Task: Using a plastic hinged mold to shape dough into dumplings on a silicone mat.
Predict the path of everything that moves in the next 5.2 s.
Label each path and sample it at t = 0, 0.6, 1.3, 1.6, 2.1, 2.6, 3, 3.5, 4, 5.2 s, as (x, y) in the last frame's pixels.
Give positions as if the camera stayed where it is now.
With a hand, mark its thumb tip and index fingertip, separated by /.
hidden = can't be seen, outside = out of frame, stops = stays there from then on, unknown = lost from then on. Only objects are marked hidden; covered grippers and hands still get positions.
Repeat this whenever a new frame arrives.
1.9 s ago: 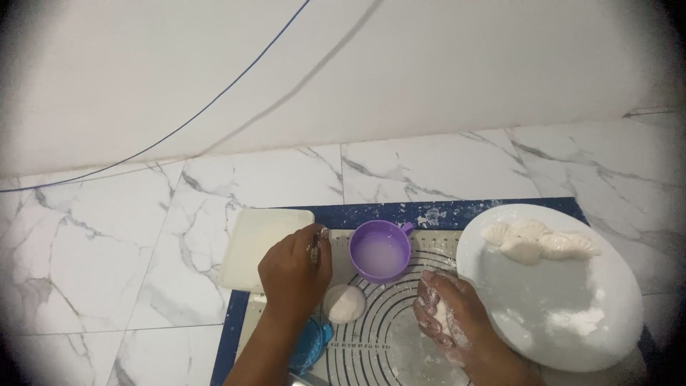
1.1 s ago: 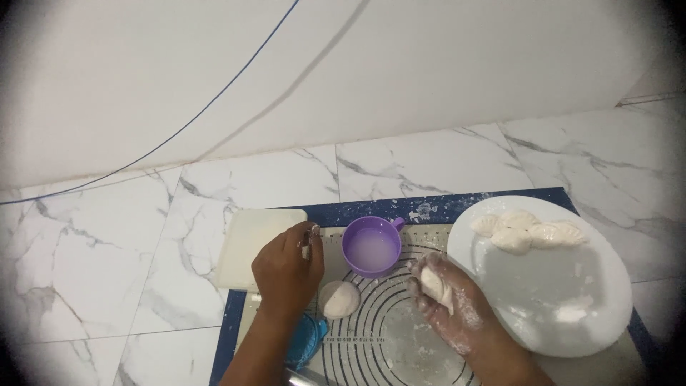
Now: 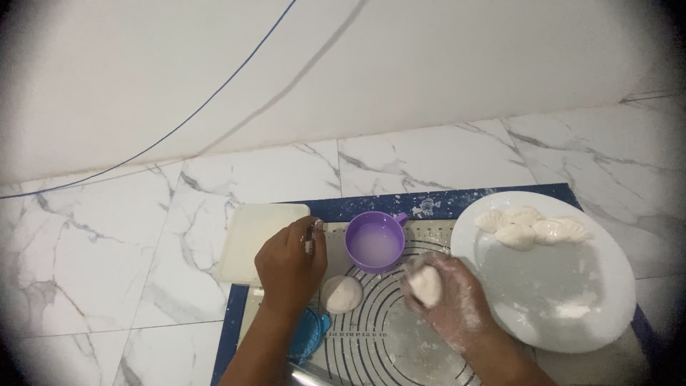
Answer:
small white dough ball: (427, 286) (428, 286) (441, 304) (429, 283) (444, 279) (445, 299) (440, 269) (447, 295) (426, 272) (441, 284)
right hand: (436, 256)/(424, 267) (414, 276)/(413, 265) (435, 249)/(437, 291) (442, 254)/(433, 259) (441, 252)/(430, 249) (432, 261)/(435, 273) (450, 249)/(433, 241) (443, 255)/(436, 278) (435, 256)/(420, 250) (444, 247)/(434, 266)

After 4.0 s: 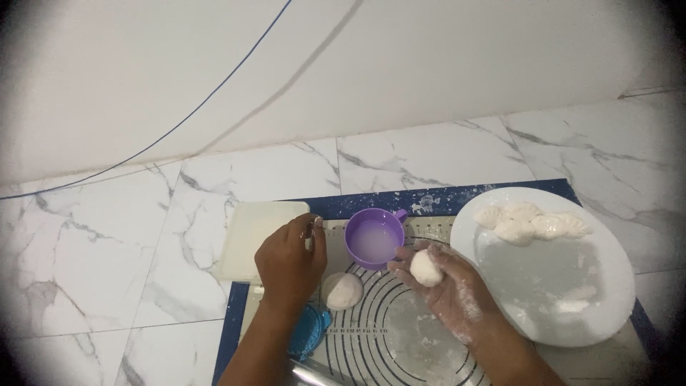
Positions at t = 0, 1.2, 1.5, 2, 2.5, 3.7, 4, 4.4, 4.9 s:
small white dough ball: (426, 268) (440, 279) (443, 290) (442, 288) (429, 281) (454, 290) (437, 279) (437, 274) (428, 273)
right hand: (434, 251)/(419, 245) (442, 242)/(433, 262) (433, 253)/(434, 271) (438, 247)/(434, 278) (440, 260)/(421, 263) (450, 250)/(446, 279) (438, 251)/(429, 263) (428, 262)/(424, 251) (443, 255)/(421, 253)

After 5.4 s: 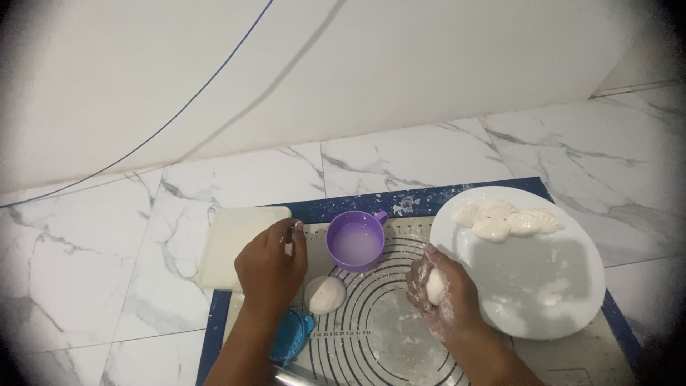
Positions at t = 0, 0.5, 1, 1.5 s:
small white dough ball: (435, 286) (424, 276) (417, 279) (434, 288)
left hand: (294, 226)/(290, 222) (295, 229)/(292, 223) (295, 228)/(291, 224) (321, 241)/(320, 238)
right hand: (432, 251)/(426, 266) (430, 248)/(415, 258) (424, 258)/(406, 257) (436, 239)/(426, 283)

